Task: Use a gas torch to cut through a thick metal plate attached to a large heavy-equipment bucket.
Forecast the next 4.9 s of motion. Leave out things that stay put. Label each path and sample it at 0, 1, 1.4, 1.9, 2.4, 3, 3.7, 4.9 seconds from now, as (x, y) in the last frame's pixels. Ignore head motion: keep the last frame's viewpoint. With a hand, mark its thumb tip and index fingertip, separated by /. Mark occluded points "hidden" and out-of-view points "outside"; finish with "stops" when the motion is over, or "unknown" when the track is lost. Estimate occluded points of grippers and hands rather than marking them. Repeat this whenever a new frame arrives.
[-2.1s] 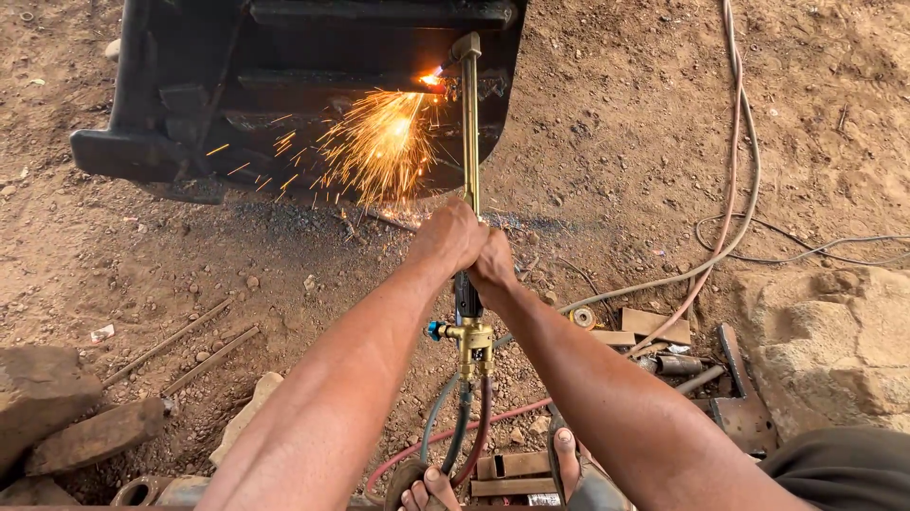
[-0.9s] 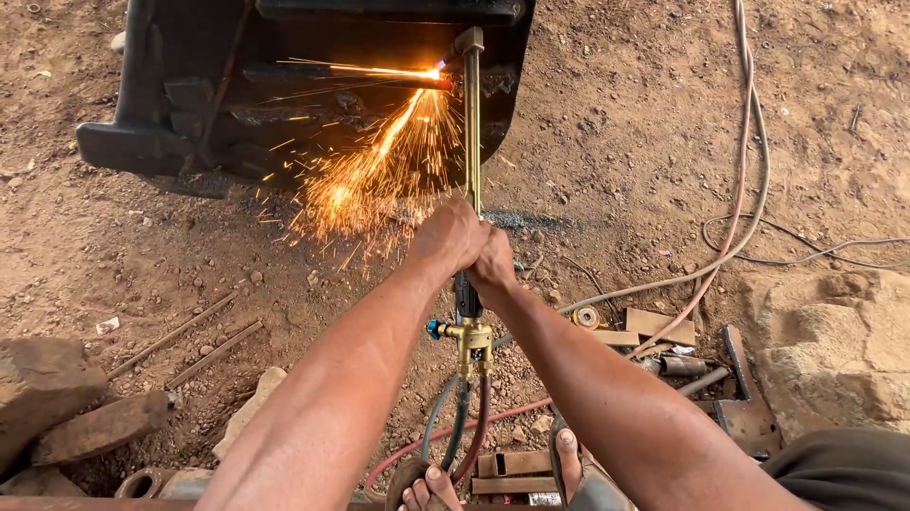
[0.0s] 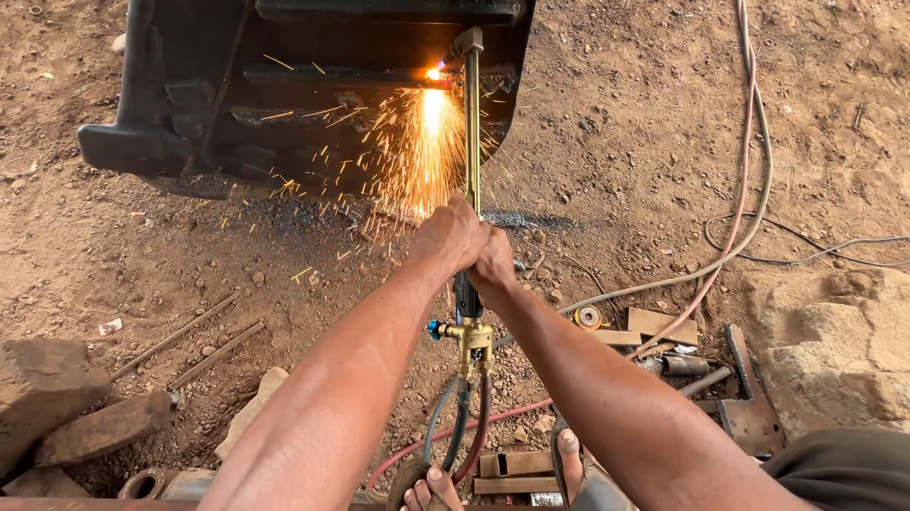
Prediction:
brass gas cutting torch: (472, 203) (466, 205) (466, 205) (464, 206) (463, 205) (460, 205) (461, 201) (451, 190)
left hand: (481, 227)/(454, 207) (476, 228)/(457, 226) (476, 229)/(457, 230) (475, 229)/(457, 229) (472, 227)/(456, 228) (472, 227)/(455, 228) (479, 353)/(468, 334) (473, 204)/(453, 212)
right hand: (456, 244)/(470, 246) (452, 238)/(461, 248) (451, 240)/(461, 248) (449, 245)/(462, 245) (446, 238)/(461, 246) (448, 237)/(456, 247) (465, 243)/(436, 227) (444, 246)/(440, 244)

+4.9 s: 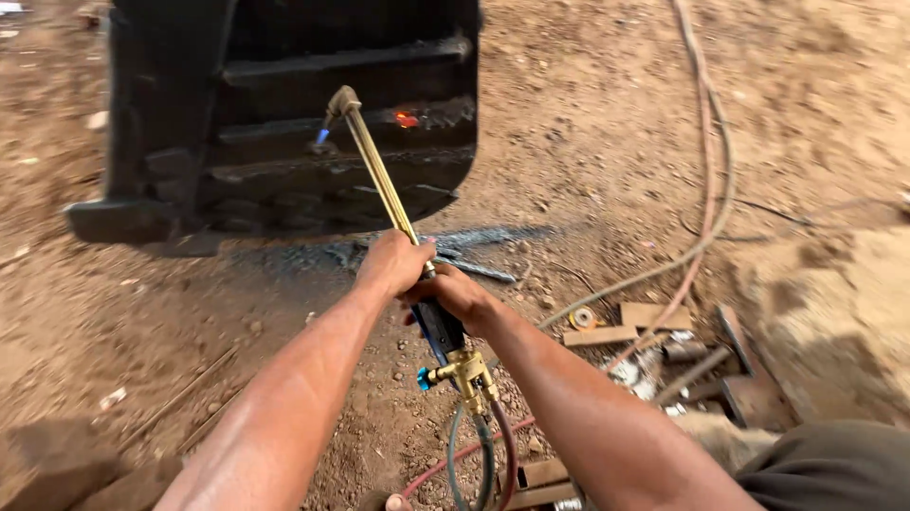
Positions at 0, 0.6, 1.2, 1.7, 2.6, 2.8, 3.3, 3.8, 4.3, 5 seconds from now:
brass gas cutting torch: (408, 238) (438, 245) (465, 252) (459, 247) (463, 246) (463, 246) (462, 247) stops
left hand: (430, 248)/(415, 258) (459, 262)/(446, 266) (486, 276)/(468, 281) (478, 261)/(463, 271) (436, 350)/(449, 342) (440, 366)/(450, 361) (442, 373)/(445, 363) (428, 348)/(428, 341) (472, 266)/(461, 281) (466, 267)/(457, 284)
right hand: (408, 292)/(406, 290) (420, 264)/(423, 286) (451, 277)/(450, 293) (446, 269)/(452, 291) (451, 286)/(450, 292) (451, 286)/(450, 290) (449, 285)/(447, 290) (446, 289)/(444, 294) (450, 275)/(451, 297) (447, 277)/(447, 296)

